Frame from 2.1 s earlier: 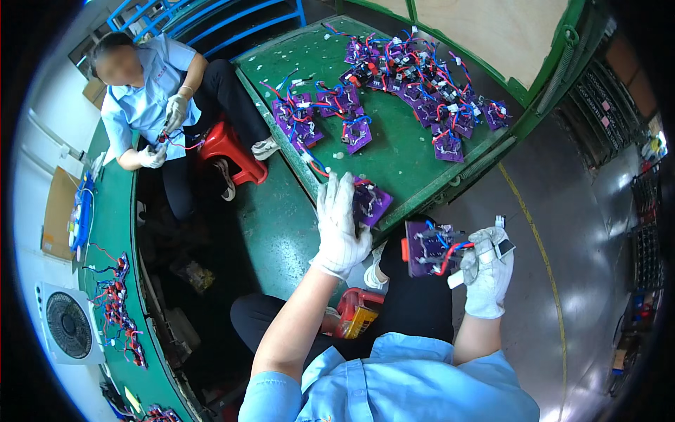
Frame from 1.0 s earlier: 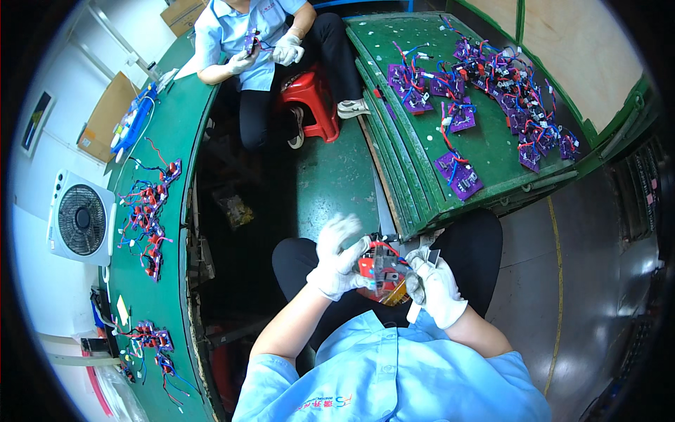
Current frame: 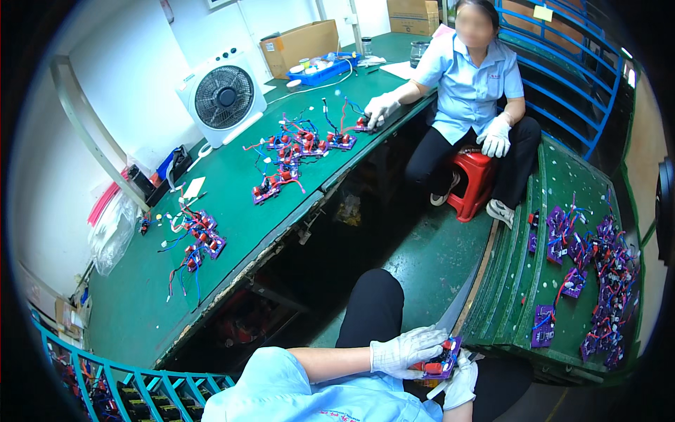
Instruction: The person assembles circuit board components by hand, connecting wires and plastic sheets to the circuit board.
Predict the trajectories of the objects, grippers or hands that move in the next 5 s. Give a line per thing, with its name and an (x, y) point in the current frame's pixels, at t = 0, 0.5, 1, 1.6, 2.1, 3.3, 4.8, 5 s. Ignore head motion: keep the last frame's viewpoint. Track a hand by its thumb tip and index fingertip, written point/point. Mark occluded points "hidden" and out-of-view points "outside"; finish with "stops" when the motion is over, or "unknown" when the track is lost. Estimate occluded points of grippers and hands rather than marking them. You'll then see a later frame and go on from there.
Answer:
purple circuit board with red and blue wires: (441, 361) (431, 356) (444, 339) (413, 359) (434, 357) (396, 353) (442, 356) (444, 359)
left hand: (425, 367)/(442, 346) (426, 370)/(445, 333) (440, 341)/(442, 336) (433, 347)/(427, 357) (436, 355)/(441, 356) (407, 295)/(396, 311) (435, 306)/(451, 319) (433, 309)/(449, 325)
right hand: (463, 350)/(461, 349) (453, 352)/(456, 356) (448, 357)/(454, 356) (433, 373)/(431, 369) (442, 354)/(449, 348) (454, 333)/(458, 322) (420, 377)/(467, 338) (427, 371)/(464, 343)

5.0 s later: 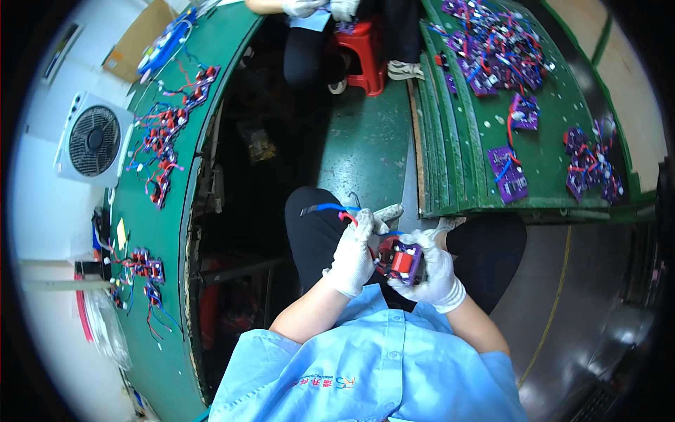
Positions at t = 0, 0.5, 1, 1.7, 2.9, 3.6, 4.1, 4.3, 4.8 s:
purple circuit board with red and blue wires: (403, 262) (428, 249) (433, 248) (434, 255) (414, 262) (408, 267) stops
left hand: (358, 211)/(389, 218) (386, 236)/(394, 255) (405, 267)/(403, 288) (366, 235)/(389, 204) (401, 250)/(405, 241) (380, 236)/(391, 246) (398, 261)/(389, 251) (394, 250)/(388, 251) (379, 238)/(384, 239)
right hand: (391, 282)/(415, 234) (427, 257)/(433, 236) (436, 259)/(443, 230) (452, 265)/(452, 226) (392, 287)/(430, 226) (411, 270)/(429, 258) (414, 263)/(430, 250) (417, 259)/(430, 249) (434, 249)/(448, 214)

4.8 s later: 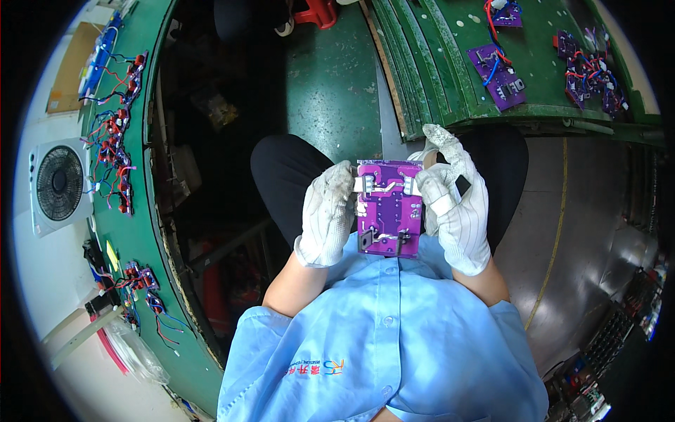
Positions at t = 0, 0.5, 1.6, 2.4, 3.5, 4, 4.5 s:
purple circuit board with red and blue wires: (388, 208) (390, 217) (400, 180) (394, 187) (396, 188) (383, 210) (358, 209)
small flat strip tool with a dark end: (451, 193) hidden (464, 205) (466, 210) hidden (451, 200) hidden
left hand: (350, 177)/(358, 176) (346, 189)/(373, 178) (377, 193)/(378, 161) (356, 188)/(369, 164) (357, 185)/(364, 168) (374, 227)/(391, 176) (335, 237)/(364, 173)
right hand: (421, 179)/(431, 131) (444, 198)/(443, 150) (436, 194)/(435, 161) (451, 195)/(426, 170) (436, 194)/(427, 171) (437, 196)/(410, 180) (408, 218)/(420, 180)

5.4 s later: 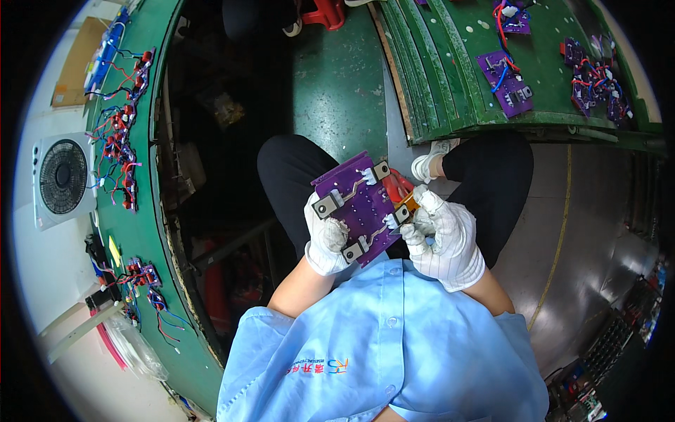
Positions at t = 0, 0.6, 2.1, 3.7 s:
purple circuit board with red and blue wires: (361, 209) (360, 208) (271, 158) (128, 223)
left hand: (339, 218)/(361, 170) (335, 219)/(366, 170) (268, 173)/(261, 169) (348, 190)/(348, 176)
right hand: (407, 226)/(414, 189) (415, 219)/(426, 175) (397, 201)/(390, 205) (495, 54)/(501, 66)

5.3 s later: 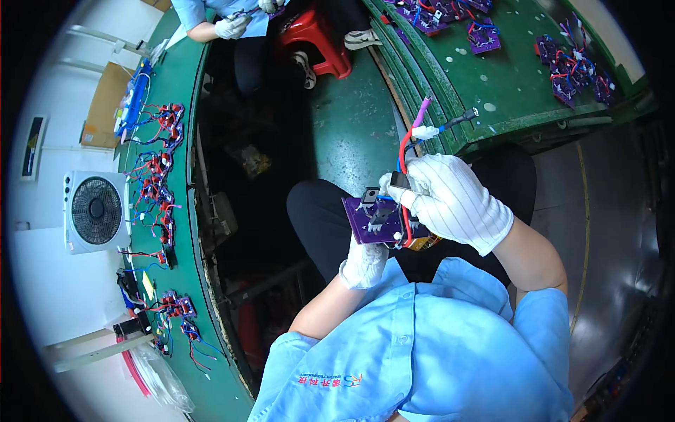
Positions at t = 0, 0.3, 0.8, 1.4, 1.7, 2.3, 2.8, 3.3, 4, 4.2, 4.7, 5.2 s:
purple circuit board with red and blue wires: (376, 219) (392, 211) (397, 223) (388, 195) (396, 210) (411, 213) (399, 227) (400, 217) (401, 208) (401, 219) (399, 211) (402, 253)
left hand: (374, 216)/(389, 197) (349, 205)/(389, 182) (395, 218)/(414, 216) (376, 206)/(374, 187) (381, 207)/(397, 203) (393, 208)/(413, 213) (366, 199)/(407, 199) (386, 204)/(406, 202) (368, 196)/(400, 187) (396, 212)/(403, 202) (351, 199)/(391, 190) (354, 214)/(404, 235)
right hand: (398, 195)/(406, 188) (399, 191)/(412, 176) (404, 215)/(398, 209) (407, 188)/(408, 196) (401, 225)/(408, 215) (410, 234)/(414, 229) (428, 249)/(417, 238) (410, 233)/(417, 217) (432, 197)/(430, 204) (415, 229)/(416, 231) (446, 206)/(432, 222) (434, 179)/(423, 188)

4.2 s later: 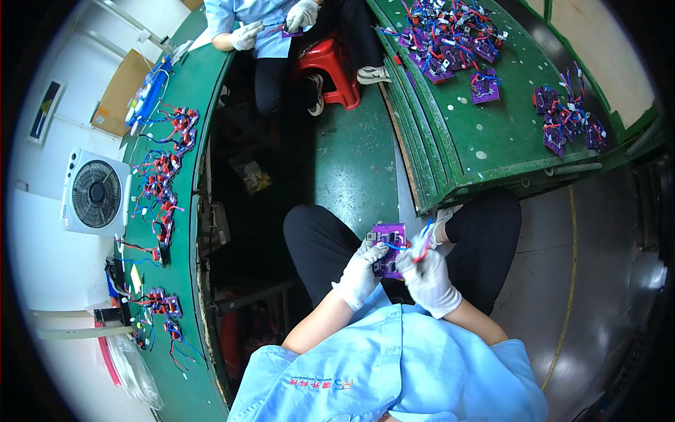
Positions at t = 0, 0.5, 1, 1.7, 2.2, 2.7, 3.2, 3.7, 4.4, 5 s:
purple circuit board with red and blue wires: (388, 250) (386, 243) (385, 281) (384, 294) (372, 252) (400, 239) (383, 262) (402, 254) (420, 263) (404, 268)
small flat strip tool with a dark end: hidden hidden hidden hidden hidden hidden hidden hidden (444, 232) (429, 278)
left hand: (384, 244)/(392, 235) (344, 227)/(382, 223) (346, 242)/(389, 265) (381, 272)/(390, 253) (345, 225)/(373, 238) (358, 218)/(371, 223) (345, 247)/(355, 253) (376, 249)/(377, 252) (378, 314)/(367, 224) (398, 288)/(390, 238)
right hand: (400, 260)/(400, 263) (429, 242)/(415, 255) (422, 217)/(411, 224) (369, 246)/(377, 240) (370, 273)/(386, 223) (398, 227)/(396, 202) (395, 240)/(390, 224) (410, 237)/(405, 221) (447, 242)/(409, 219) (398, 301)/(419, 224)

